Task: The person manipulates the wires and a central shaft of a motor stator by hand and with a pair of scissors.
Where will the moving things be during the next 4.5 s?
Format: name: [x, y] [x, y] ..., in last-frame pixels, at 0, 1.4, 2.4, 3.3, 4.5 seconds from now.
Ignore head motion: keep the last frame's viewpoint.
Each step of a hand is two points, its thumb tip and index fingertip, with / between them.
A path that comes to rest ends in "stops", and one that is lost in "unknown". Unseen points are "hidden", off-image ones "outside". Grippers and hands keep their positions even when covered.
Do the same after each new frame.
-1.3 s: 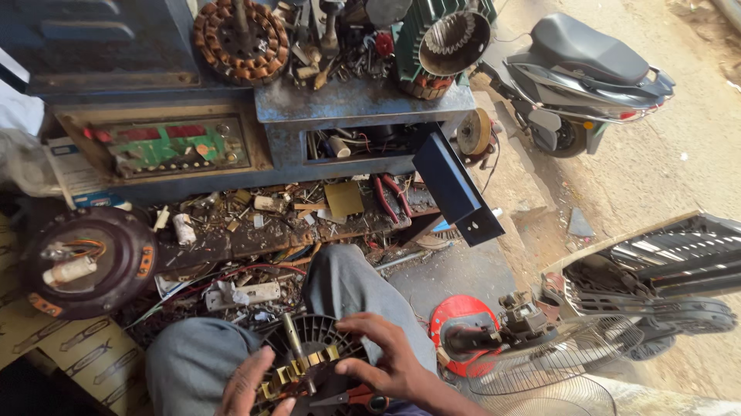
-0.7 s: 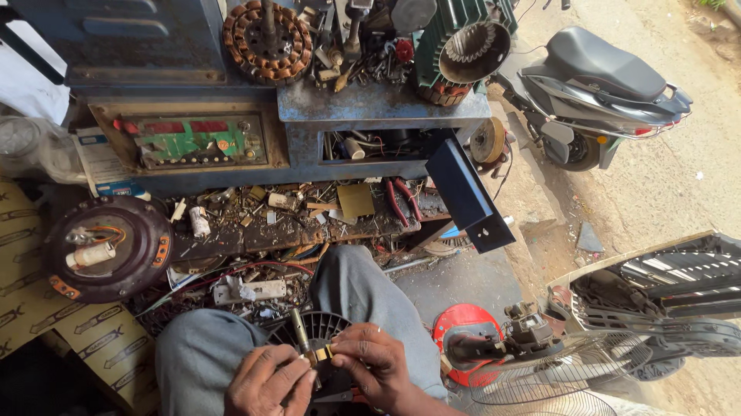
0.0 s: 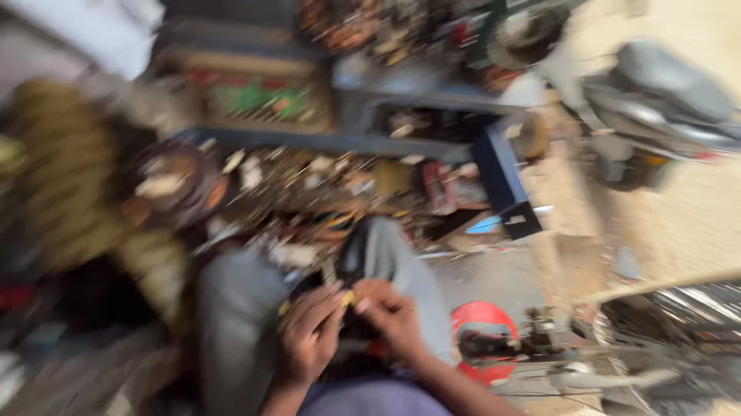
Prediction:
motor stator with metal shaft and yellow insulation: [331, 300] [311, 302] stops
thin copper wire strand: hidden [299, 271] [334, 239] hidden hidden
left hand: [338, 303]/[338, 297] [292, 284]/[285, 287] [322, 299]/[316, 299] [325, 284]/[324, 278] [322, 279]/[317, 274]
right hand: [361, 304]/[357, 293] [305, 271]/[302, 265] [332, 263]/[331, 255] [340, 319]/[345, 293] [350, 303]/[338, 293]

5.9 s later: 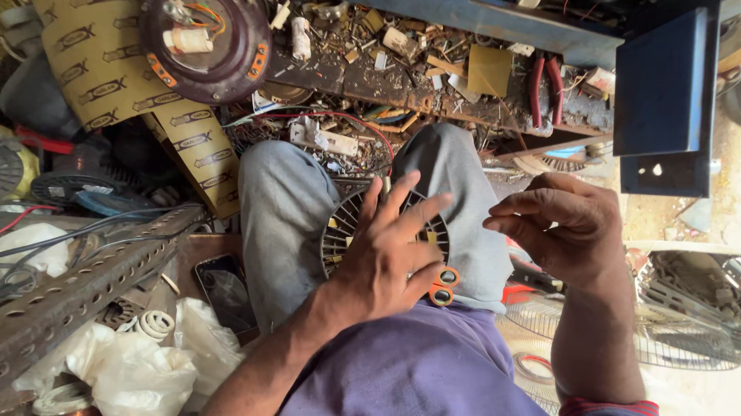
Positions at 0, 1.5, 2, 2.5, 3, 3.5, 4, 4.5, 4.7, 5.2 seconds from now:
orange-handled scissors: [438, 285] [438, 285] [401, 282] [389, 322] [373, 313] [379, 312] [386, 338] [391, 327] [387, 315] [371, 299]
left hand: [436, 271]/[431, 263] [386, 254]/[366, 200] [380, 241]/[351, 189] [342, 249]/[368, 228] [361, 245]/[374, 232] [362, 250]/[374, 236] [362, 245]/[368, 245] [370, 254]/[375, 251] [373, 259]/[380, 252] [378, 259]/[373, 260]
right hand: [493, 219]/[503, 207] [434, 155]/[451, 124] [434, 303]/[416, 278] [420, 343]/[402, 294] [427, 322]/[380, 293] [431, 322]/[386, 291] [426, 332]/[415, 283] [433, 319]/[428, 280] [428, 305]/[421, 264] [419, 292]/[422, 254]

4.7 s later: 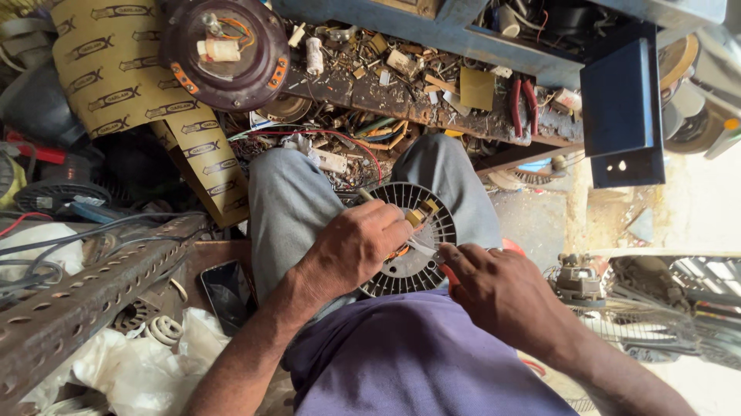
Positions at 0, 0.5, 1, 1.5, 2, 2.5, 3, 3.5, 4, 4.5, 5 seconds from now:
motor stator with metal shaft and yellow insulation: [405, 225] [413, 223] [410, 222] [405, 225] [398, 229] [386, 225] [388, 228] [389, 232] [392, 235] [404, 232] [402, 227]
orange-handled scissors: [441, 262] [436, 248] [431, 252] [425, 257] [420, 261] [418, 252] [406, 249] [417, 258] [427, 266] [436, 272] [429, 282]
left hand: [402, 237]/[408, 230] [408, 236]/[402, 239] [409, 238]/[408, 234] [399, 232]/[411, 224] [371, 264]/[379, 248] [381, 253]/[379, 250] [380, 259]/[380, 252] [373, 263]/[380, 252] [397, 265]/[374, 222] [394, 246]/[380, 206] [402, 239]/[398, 208]
right hand: [448, 283]/[439, 246] [439, 272]/[439, 236] [435, 268]/[439, 238] [434, 248]/[434, 233] [440, 284]/[430, 248] [440, 271]/[427, 238] [422, 270]/[423, 247] [421, 283]/[415, 257] [453, 291]/[443, 277] [452, 291]/[441, 279] [425, 229]/[429, 216]

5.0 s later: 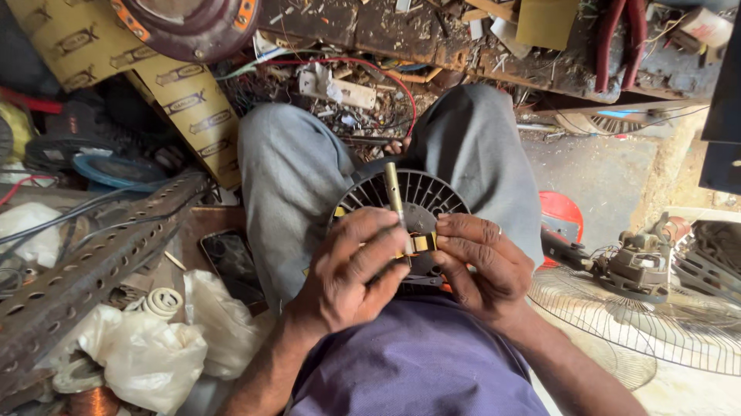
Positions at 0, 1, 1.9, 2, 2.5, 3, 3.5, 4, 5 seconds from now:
motor stator with metal shaft and yellow insulation: [404, 244] [404, 255] [402, 254] [402, 254] [402, 254] [402, 254] [406, 255] [401, 266] [400, 251]
left hand: [400, 262]/[396, 230] [409, 275]/[407, 262] [409, 215]/[405, 212] [418, 207]/[406, 195] [404, 222]/[407, 201] [415, 271]/[425, 265] [414, 277]/[414, 265] [421, 294]/[423, 265] [391, 234]/[395, 229]
right hand: [435, 247]/[442, 234] [437, 250]/[406, 234] [429, 171]/[426, 168] [439, 178]/[452, 176] [433, 190]/[425, 182] [425, 187]/[428, 179] [440, 202]/[441, 194] [462, 237]/[467, 233] [449, 302]/[449, 300]

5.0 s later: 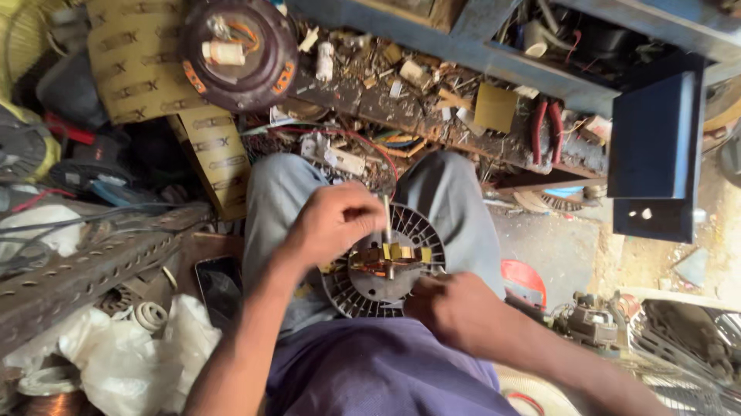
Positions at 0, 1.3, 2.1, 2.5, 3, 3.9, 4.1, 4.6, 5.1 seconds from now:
motor stator with metal shaft and yellow insulation: [390, 255] [387, 250] [388, 259] [386, 253] [390, 254] [403, 239] [399, 242] [403, 245] [397, 239]
thin copper wire strand: hidden hidden hidden hidden hidden [445, 170] [427, 181] [380, 210] [373, 205]
left hand: [384, 240]/[388, 238] [398, 258]/[405, 256] [403, 259]/[402, 253] [396, 268]/[400, 265] [388, 244]/[389, 237] [410, 268]/[414, 255] [406, 264]/[387, 205] [397, 264]/[385, 206] [394, 263]/[380, 203]
right hand: [430, 319]/[430, 315] [438, 299]/[447, 289] [416, 214]/[421, 208] [436, 297]/[440, 293] [409, 297]/[425, 290] [427, 216]/[426, 212] [433, 197]/[443, 180] [428, 254]/[424, 237] [426, 249]/[418, 233]

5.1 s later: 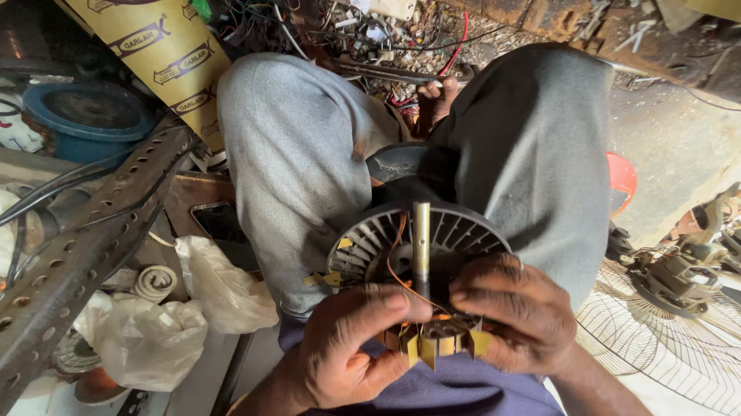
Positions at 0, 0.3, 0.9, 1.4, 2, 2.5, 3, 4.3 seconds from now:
motor stator with metal shaft and yellow insulation: [426, 336] [423, 353] [415, 383] outside outside outside outside outside
thin copper wire strand: [391, 261] [388, 275] [423, 270] [445, 266] hidden hidden hidden hidden
left hand: [418, 352]/[402, 297] [424, 360]/[404, 299] [417, 370]/[420, 369] [383, 358]/[382, 330] [458, 286]/[442, 265] outside outside/[441, 413] outside
right hand: [471, 349]/[461, 307] [456, 355]/[457, 318] [460, 332]/[428, 302] [456, 275]/[455, 261] [478, 272]/[495, 266] [469, 272]/[477, 254] [480, 292]/[488, 282] [473, 258]/[478, 248]

